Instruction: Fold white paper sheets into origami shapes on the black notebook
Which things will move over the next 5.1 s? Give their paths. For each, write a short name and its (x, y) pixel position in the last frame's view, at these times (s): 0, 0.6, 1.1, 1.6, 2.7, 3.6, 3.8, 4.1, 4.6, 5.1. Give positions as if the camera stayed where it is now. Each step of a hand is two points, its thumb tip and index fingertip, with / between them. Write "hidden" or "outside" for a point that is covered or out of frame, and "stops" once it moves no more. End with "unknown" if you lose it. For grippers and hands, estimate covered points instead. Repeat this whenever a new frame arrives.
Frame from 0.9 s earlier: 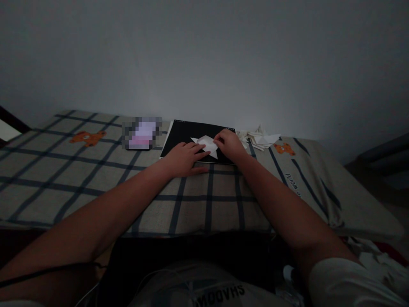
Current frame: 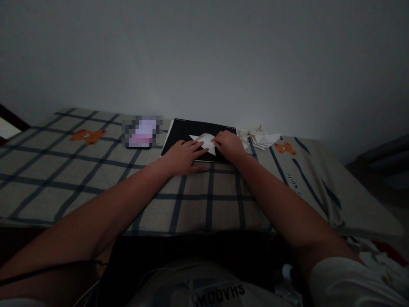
right hand: (215, 142)/(212, 142) (215, 146)/(214, 147) (215, 149)/(213, 151) (216, 150)/(212, 151) (214, 149)/(213, 150) (214, 151)/(215, 152) (214, 154)/(213, 153) (211, 153)/(212, 153) (208, 151)/(211, 151) (219, 132)/(213, 128)

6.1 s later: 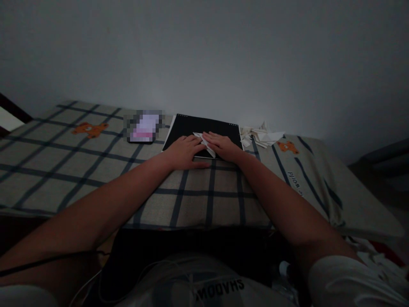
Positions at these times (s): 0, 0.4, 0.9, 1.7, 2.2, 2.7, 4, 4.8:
left hand: (208, 165)/(209, 147) (208, 165)/(209, 146) (200, 137)/(198, 128) (192, 135)/(193, 135) (191, 138)/(195, 136) (193, 135)/(193, 138) (191, 138)/(196, 135) (195, 144)/(195, 137)
right hand: (207, 144)/(200, 135) (208, 139)/(202, 135) (213, 138)/(207, 136) (207, 141)/(203, 139) (207, 140)/(205, 140) (206, 141)/(203, 140) (209, 143)/(202, 140) (206, 146)/(203, 140)

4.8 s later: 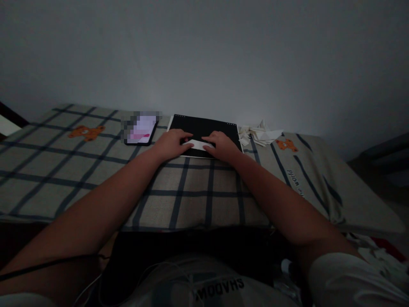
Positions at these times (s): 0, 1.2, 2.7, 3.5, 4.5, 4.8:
white folded origami paper: (199, 145) (201, 136) (200, 141) (200, 145) (201, 138) (201, 139)
right hand: (204, 146)/(201, 140) (208, 134)/(210, 136) (203, 138)/(203, 138) (202, 138)/(201, 140) (210, 135)/(209, 137) (211, 135)/(211, 138)

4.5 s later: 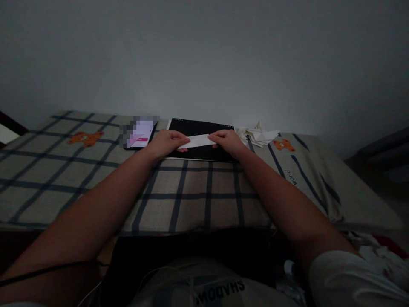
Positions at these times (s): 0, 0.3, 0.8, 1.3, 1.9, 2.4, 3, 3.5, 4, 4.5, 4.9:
left hand: (192, 141)/(190, 142) (192, 147)/(192, 143) (188, 147)/(190, 138) (188, 143)/(189, 136) (189, 140)/(193, 133) (195, 142)/(197, 134) (197, 142)/(192, 134) (194, 139)/(186, 133) (196, 144)/(192, 132) (195, 146)/(196, 139) (194, 149)/(197, 145)
right hand: (207, 137)/(207, 140) (209, 137)/(209, 141) (212, 139)/(211, 141) (215, 137)/(214, 139) (207, 139)/(203, 137) (203, 136)/(200, 136) (199, 140)/(197, 138) (199, 139)/(202, 142) (202, 135)/(205, 141) (204, 143)/(207, 150) (210, 141)/(213, 148)

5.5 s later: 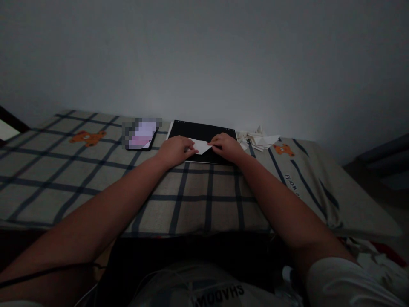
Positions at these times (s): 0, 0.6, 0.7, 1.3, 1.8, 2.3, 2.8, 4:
left hand: (197, 151)/(193, 150) (195, 153)/(200, 147) (195, 152)/(200, 147) (196, 153)/(200, 151) stops
right hand: (212, 148)/(207, 147) (209, 151)/(204, 151) (210, 152)/(203, 151) (208, 147)/(213, 153) (209, 148)/(213, 149) (208, 151)/(206, 152) (213, 152)/(211, 154) (214, 151)/(211, 153)

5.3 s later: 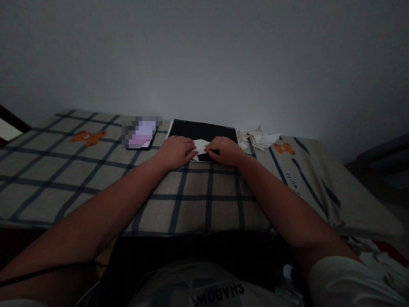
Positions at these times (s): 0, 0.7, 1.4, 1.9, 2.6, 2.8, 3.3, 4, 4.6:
left hand: (197, 152)/(194, 150) (197, 154)/(200, 150) (197, 156)/(200, 153) stops
right hand: (208, 152)/(203, 152) (210, 150)/(207, 150) (211, 151)/(208, 153) (209, 148)/(209, 149) (209, 153)/(208, 154) (208, 154)/(208, 155) (214, 151)/(215, 151) stops

